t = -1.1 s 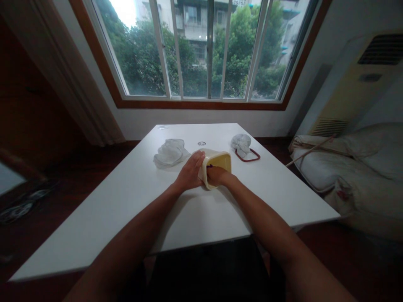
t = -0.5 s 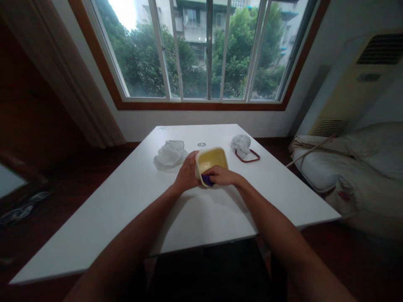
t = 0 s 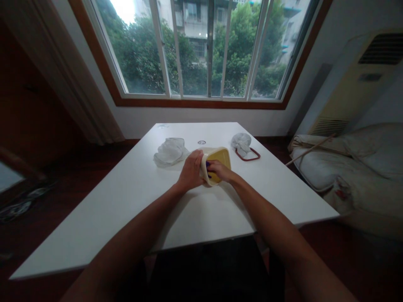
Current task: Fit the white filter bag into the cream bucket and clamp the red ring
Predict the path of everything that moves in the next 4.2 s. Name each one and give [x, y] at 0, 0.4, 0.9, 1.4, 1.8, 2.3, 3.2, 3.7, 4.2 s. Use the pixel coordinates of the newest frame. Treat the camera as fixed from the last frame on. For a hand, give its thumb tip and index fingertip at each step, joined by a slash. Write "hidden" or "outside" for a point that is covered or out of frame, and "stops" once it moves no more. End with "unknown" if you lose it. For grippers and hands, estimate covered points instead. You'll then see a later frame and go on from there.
cream plastic bucket: [213, 164] [213, 161] [213, 162] [210, 163] [210, 163] [214, 163] [211, 161] [210, 157] [212, 161]
small purple scrubber: [208, 169] [208, 164] [208, 167] [216, 157] [215, 158] [209, 161] [207, 173] [210, 168] [213, 163]
left hand: [208, 175]/[203, 154] [208, 173]/[200, 151] [208, 172]/[202, 152] [211, 174]/[207, 154] [211, 174]/[208, 154] [208, 173]/[205, 153] [205, 172]/[200, 149] [207, 169]/[198, 147] [205, 170]/[204, 150]
right hand: [207, 171]/[206, 172] [207, 169]/[206, 169] [205, 157]/[199, 166] [233, 141]/[205, 146] [228, 142]/[203, 148] [203, 164]/[199, 171] [197, 192]/[199, 179] [200, 176]/[206, 174] [202, 170]/[209, 179]

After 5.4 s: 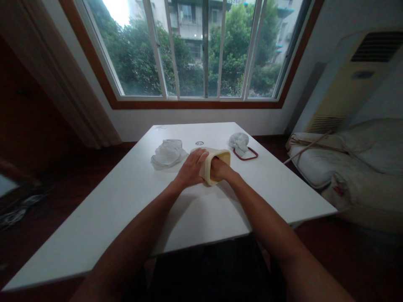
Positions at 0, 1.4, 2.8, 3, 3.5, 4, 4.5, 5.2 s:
cream plastic bucket: [212, 164] [205, 153] [203, 152] [204, 152] [207, 148] [205, 144] stops
small purple scrubber: [216, 158] [211, 166] [230, 153] stops
white mesh filter bag: [168, 154] [168, 154] [168, 154] [168, 154] [168, 154] [170, 154] [171, 158] [189, 160]
left hand: [208, 175]/[208, 153] [205, 170]/[193, 146] unknown
right hand: [209, 172]/[205, 162] [216, 166]/[207, 164] [210, 168]/[210, 156] [210, 166]/[213, 156] [214, 161]/[218, 164] [207, 168]/[207, 167] [203, 173]/[201, 159] [216, 156]/[218, 159]

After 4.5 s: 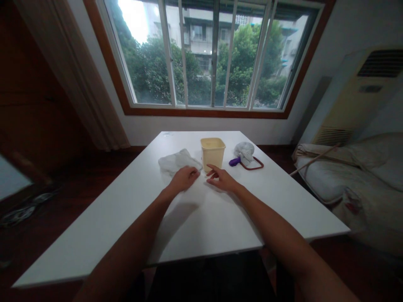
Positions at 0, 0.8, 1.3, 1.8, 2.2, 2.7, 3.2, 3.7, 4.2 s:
white mesh filter bag: [178, 164] [196, 166] [195, 168] [198, 173] [197, 176] [208, 180] [207, 165] [210, 172] [209, 173]
left hand: [199, 173]/[197, 178] [186, 171]/[189, 168] [153, 159]/[153, 151] [168, 159]/[170, 159] [193, 163]/[194, 159] [200, 175]/[199, 165] [177, 163]/[175, 164] [186, 163]/[183, 172] [194, 164]/[188, 174]
right hand: [208, 180]/[206, 166] [221, 163]/[223, 167] [235, 153]/[233, 157] [232, 157]/[228, 160] [207, 180]/[204, 175] [213, 170]/[212, 168] [247, 162]/[249, 160] [206, 186]/[207, 181] [209, 182]/[219, 184]

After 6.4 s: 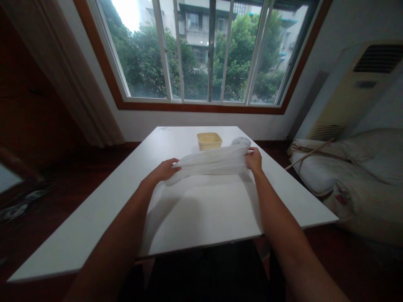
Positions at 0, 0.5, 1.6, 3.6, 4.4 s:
cream plastic bucket: [210, 143] [210, 143] [210, 143] [213, 169] [185, 153]
white mesh filter bag: [210, 162] [206, 172] [219, 162] [242, 180] [212, 168]
left hand: [179, 168]/[180, 165] [200, 182]/[200, 167] [189, 159]/[190, 158] [209, 184]/[211, 163] [195, 166]/[172, 147]
right hand: [248, 154]/[248, 149] [213, 174]/[212, 165] [217, 148]/[213, 143] [202, 179]/[198, 173] [225, 168]/[226, 170]

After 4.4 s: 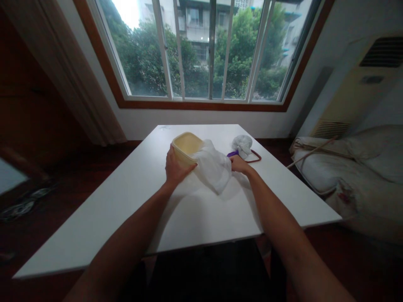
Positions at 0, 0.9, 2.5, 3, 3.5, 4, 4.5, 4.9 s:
cream plastic bucket: [185, 152] [208, 165] [204, 161] stops
white mesh filter bag: [213, 166] [227, 178] [204, 172] [205, 172] [202, 172] [199, 169] [205, 168] [205, 163]
left hand: [196, 164]/[173, 145] [208, 178]/[207, 157] [188, 167]/[189, 160] [192, 163]/[189, 152] [187, 159]/[188, 158] [183, 160]/[181, 157] [199, 167]/[186, 145] unknown
right hand: [226, 167]/[227, 169] [208, 169]/[213, 147] [226, 151]/[225, 144] [217, 172]/[214, 154] [216, 173]/[215, 154] [216, 176]/[214, 158] unknown

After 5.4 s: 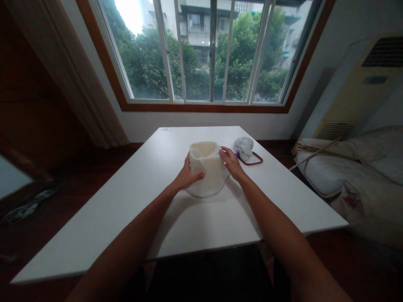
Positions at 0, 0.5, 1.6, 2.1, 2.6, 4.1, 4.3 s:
cream plastic bucket: [205, 163] [204, 161] [217, 169] stops
white mesh filter bag: [207, 171] [203, 169] [213, 175] [212, 175] [211, 173] [215, 177] [214, 176]
left hand: [205, 176]/[192, 151] [204, 179]/[190, 150] [211, 182]/[207, 158] [210, 181]/[206, 159] [208, 179]/[205, 159] [212, 183]/[208, 160] [211, 183]/[206, 159]
right hand: [221, 150]/[220, 147] [221, 157]/[220, 152] [209, 182]/[206, 182] unknown

